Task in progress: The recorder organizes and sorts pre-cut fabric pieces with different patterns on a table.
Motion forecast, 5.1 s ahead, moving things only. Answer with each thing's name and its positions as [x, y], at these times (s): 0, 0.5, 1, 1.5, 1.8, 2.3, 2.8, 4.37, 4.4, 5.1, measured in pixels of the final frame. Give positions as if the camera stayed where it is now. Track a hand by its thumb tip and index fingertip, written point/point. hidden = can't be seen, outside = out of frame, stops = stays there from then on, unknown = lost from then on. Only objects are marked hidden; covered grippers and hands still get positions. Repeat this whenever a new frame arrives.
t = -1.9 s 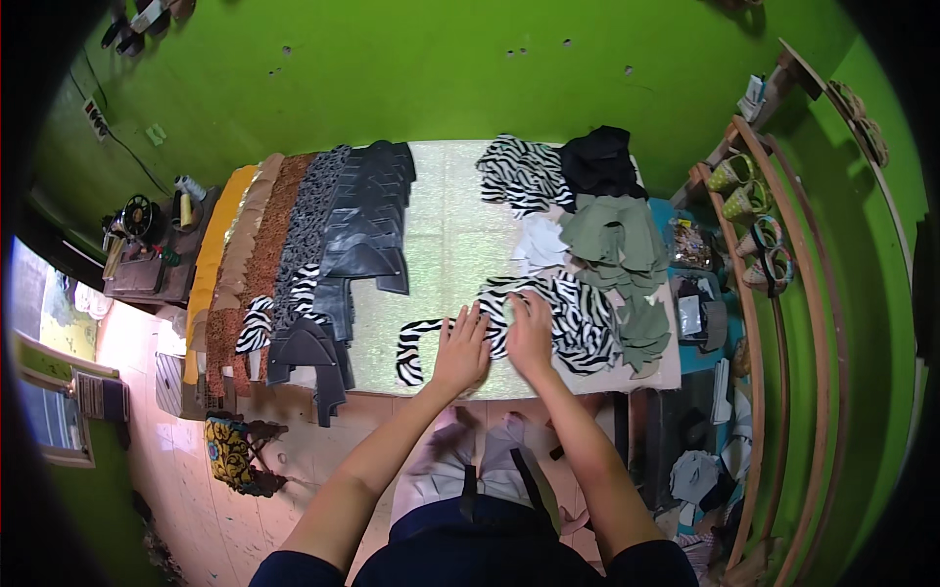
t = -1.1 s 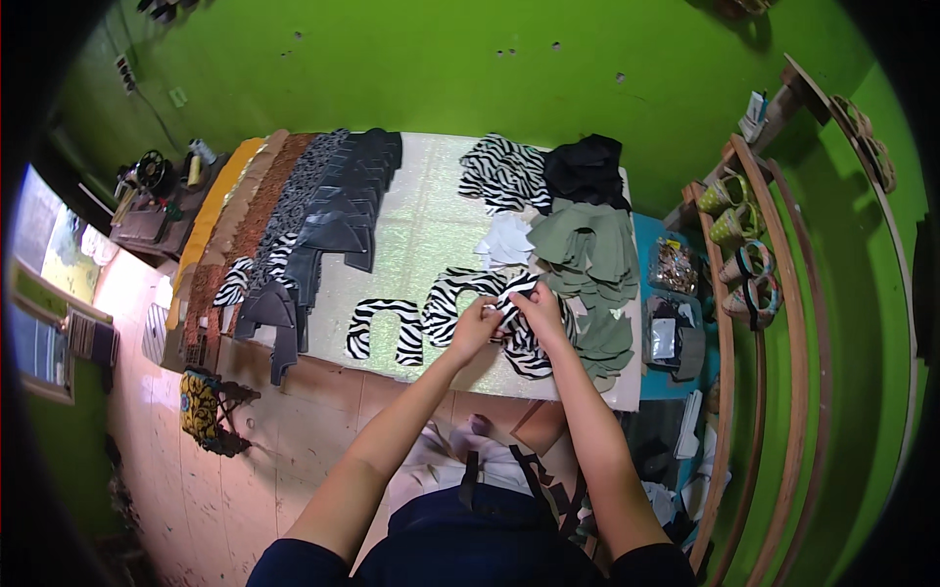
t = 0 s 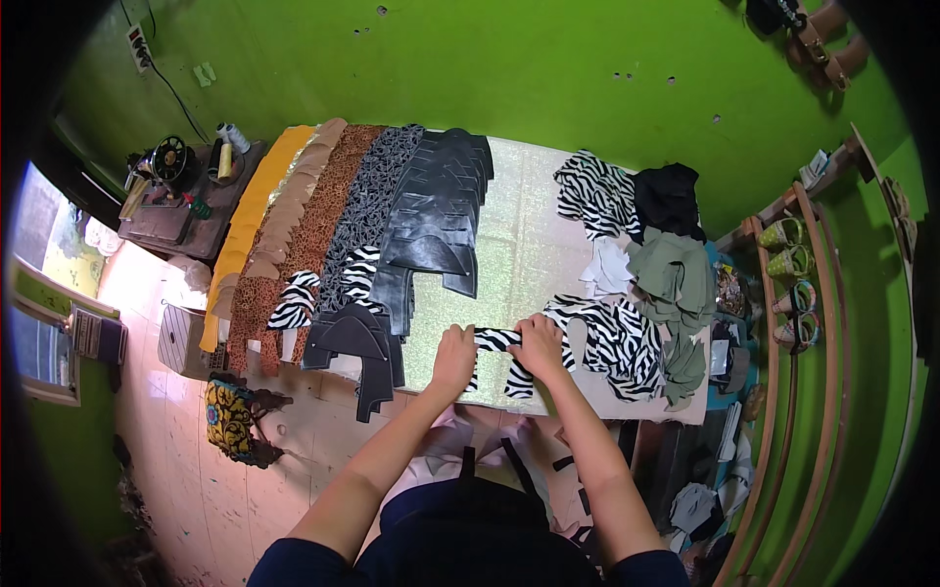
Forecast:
zebra-print U-shaped fabric piece: hidden [482, 317] [425, 276] [415, 269] hidden hidden hidden hidden hidden hidden
zebra-print U-shaped fabric piece: [496, 339] [485, 312] [430, 274] [420, 270] stops
zebra-print U-shaped fabric piece: hidden hidden [569, 307] [569, 307] [569, 307] [572, 308] [565, 310] [485, 335] [485, 335] hidden
zebra-print U-shaped fabric piece: hidden hidden hidden hidden hidden hidden hidden [640, 336] [641, 334] [501, 331]
left hand: [477, 347]/[472, 329] [474, 331]/[461, 306] [414, 283]/[406, 264] [402, 282]/[398, 259] [448, 294]/[453, 281] [566, 331]/[559, 303] [547, 319]/[545, 296] [606, 353]/[604, 337] [607, 350]/[604, 332] [483, 338]/[476, 326]
right hand: [510, 349]/[519, 325] [496, 318]/[500, 300] [451, 280]/[453, 262] [443, 283]/[446, 264] [488, 295]/[484, 280] [583, 322]/[580, 304] [579, 307]/[574, 291] [637, 330]/[643, 331] [640, 329]/[645, 329] [518, 338]/[523, 319]

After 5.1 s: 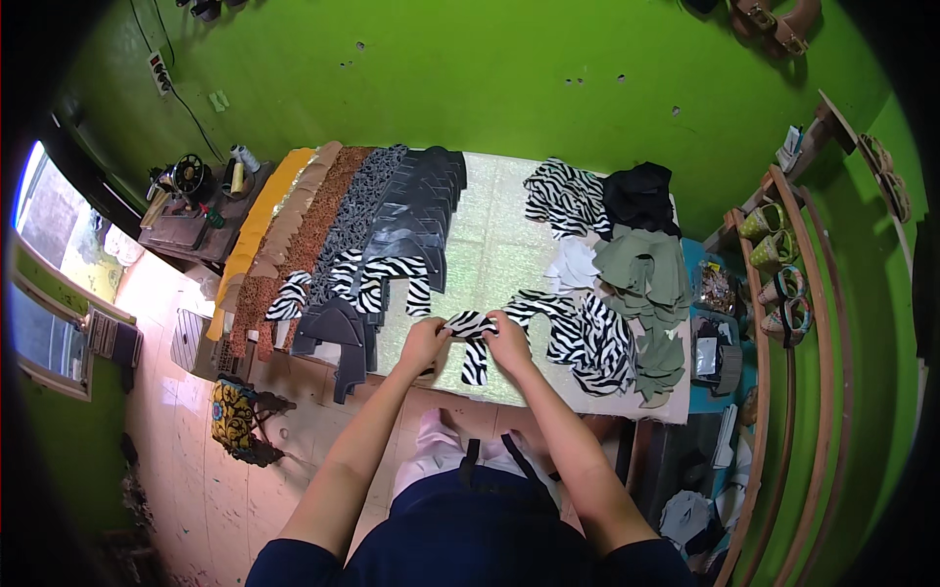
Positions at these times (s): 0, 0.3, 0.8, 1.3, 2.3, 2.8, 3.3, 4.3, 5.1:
zebra-print U-shaped fabric piece: hidden hidden hidden [440, 337] [400, 283] hidden hidden hidden hidden
zebra-print U-shaped fabric piece: [467, 323] [454, 329] [455, 330] [435, 330] [398, 276] stops
zebra-print U-shaped fabric piece: [540, 302] [540, 302] [540, 302] [540, 302] [540, 302] [537, 303] [523, 301] [454, 327] [454, 329]
left hand: [454, 331]/[448, 321] [441, 335]/[437, 325] [441, 341]/[434, 324] [425, 346]/[422, 330] [380, 293]/[381, 288] [521, 328]/[510, 309] [508, 318]/[502, 283] [505, 352]/[506, 331] [564, 359]/[574, 341]
right hand: [488, 333]/[493, 316] [472, 339]/[480, 323] [477, 343]/[494, 330] [456, 338]/[459, 331] [425, 297]/[429, 290] [551, 320]/[555, 301] [536, 305]/[540, 289] [554, 339]/[560, 325] [587, 333]/[597, 329]

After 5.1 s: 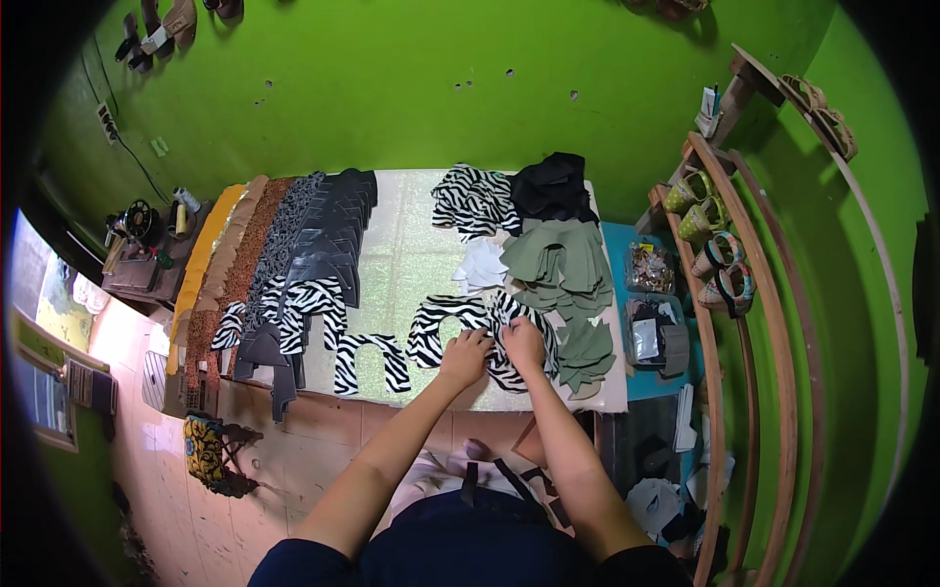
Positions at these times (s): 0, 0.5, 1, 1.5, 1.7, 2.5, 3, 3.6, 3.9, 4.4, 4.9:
zebra-print U-shaped fabric piece: [370, 342] [370, 342] [370, 342] [370, 342] [370, 342] [370, 342] hidden hidden hidden [378, 352] [317, 321]
zebra-print U-shaped fabric piece: [501, 336] [515, 327] [460, 361] [461, 365] [465, 364] [458, 356] [392, 335] [378, 343] [377, 346] [376, 348] [314, 316]
left hand: [484, 359]/[492, 339] [490, 346]/[489, 330] [453, 375]/[448, 353] [456, 375]/[450, 358] [451, 365]/[453, 358] [434, 354]/[433, 349] [383, 339]/[383, 332] [365, 357]/[355, 351] [364, 359]/[351, 350] [360, 361]/[353, 356] [305, 332]/[295, 318]
right hand: [505, 330]/[516, 325] [537, 308]/[540, 302] [464, 352]/[459, 339] [471, 375]/[466, 350] [472, 374]/[467, 347] [481, 365]/[483, 346] [413, 346]/[416, 327] [403, 347]/[410, 328] [408, 356]/[412, 336] [406, 351]/[412, 340] [344, 322]/[350, 299]

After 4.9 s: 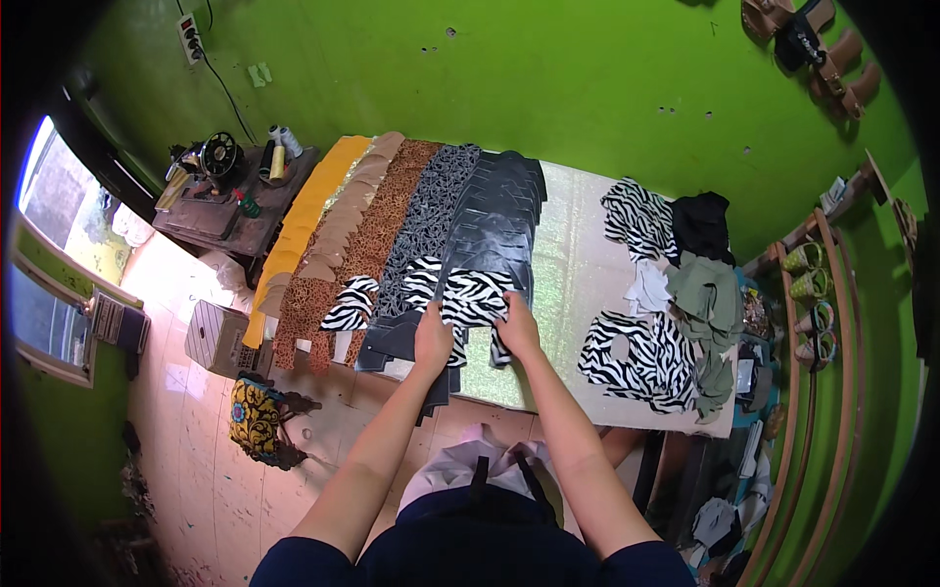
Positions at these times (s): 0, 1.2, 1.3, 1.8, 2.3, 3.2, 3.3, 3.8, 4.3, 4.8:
zebra-print U-shaped fabric piece: [618, 323] [626, 322] [633, 307] [568, 302] [536, 352] [523, 351] [524, 352] [525, 354] [526, 355] [470, 332]
zebra-print U-shaped fabric piece: hidden hidden hidden hidden hidden [586, 362] [558, 359] [525, 355] [525, 349] [470, 327]
left hand: [449, 324]/[439, 307] [599, 339]/[584, 317] [603, 333]/[584, 303] [541, 320]/[521, 296] [510, 365]/[501, 347] [571, 364]/[568, 345] [546, 361]/[542, 344] [514, 365]/[497, 348] [507, 357]/[500, 351] [453, 337]/[438, 328]
right hand: [495, 319]/[507, 296] [633, 334]/[650, 322] [640, 323]/[659, 310] [585, 327]/[603, 302] [553, 372]/[564, 362] [585, 374]/[598, 349] [563, 373]/[573, 348] [533, 372]/[539, 359] [541, 361]/[548, 327] [494, 330]/[507, 301]

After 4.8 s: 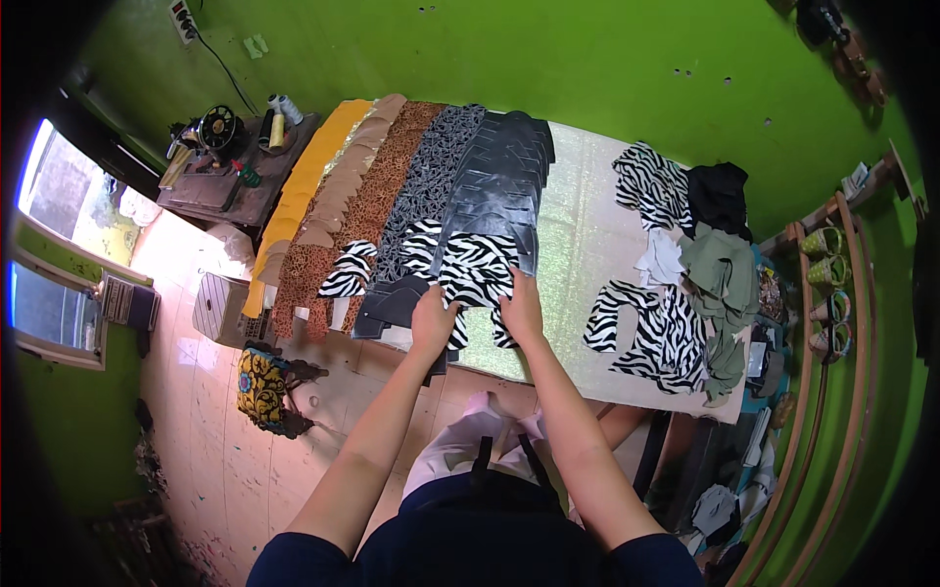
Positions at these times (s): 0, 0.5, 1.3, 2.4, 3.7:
zebra-print U-shaped fabric piece: [476, 293] [496, 291] [479, 292] stops
zebra-print U-shaped fabric piece: [626, 295] [626, 295] [629, 287] [552, 319] hidden
zebra-print U-shaped fabric piece: hidden hidden hidden [623, 353] [553, 321]
left hand: [458, 303]/[443, 293] [488, 296]/[485, 280] [606, 317]/[588, 290] [548, 349]/[546, 331] [532, 323]/[532, 312]
right hand: [501, 297]/[515, 267] [560, 282]/[572, 265] [651, 308]/[669, 300] [628, 361]/[633, 339] [575, 331]/[578, 334]

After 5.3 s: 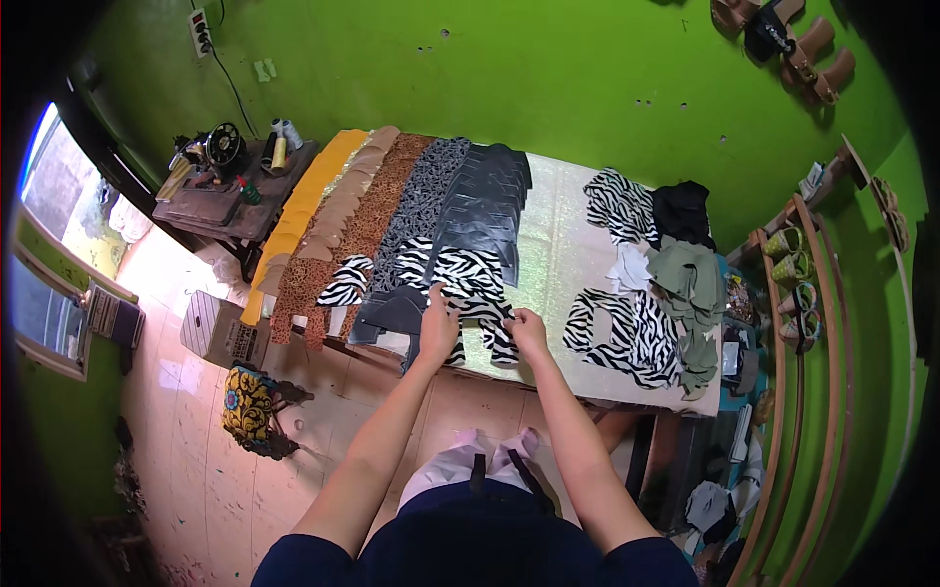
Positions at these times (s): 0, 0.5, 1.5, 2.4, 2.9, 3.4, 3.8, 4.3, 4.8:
zebra-print U-shaped fabric piece: [601, 299] [601, 299] [601, 299] [601, 299] [598, 293] [539, 308] [532, 326] [529, 324] hidden
zebra-print U-shaped fabric piece: hidden hidden hidden hidden [631, 352] [631, 352] [620, 350] [604, 348] [545, 329]
left hand: [460, 314]/[443, 287] [438, 314]/[438, 289] [454, 318]/[440, 278] [556, 332]/[545, 313] [579, 322]/[559, 287] [521, 341]/[502, 306] [531, 350]/[519, 324] [573, 349]/[566, 340] [513, 332]/[508, 326]
right hand: [504, 323]/[509, 317] [489, 329]/[500, 313] [479, 317]/[501, 293] [592, 322]/[610, 311] [609, 310]/[629, 301] [552, 329]/[571, 313] [584, 350]/[590, 326] [586, 345]/[587, 337] [540, 335]/[547, 326]

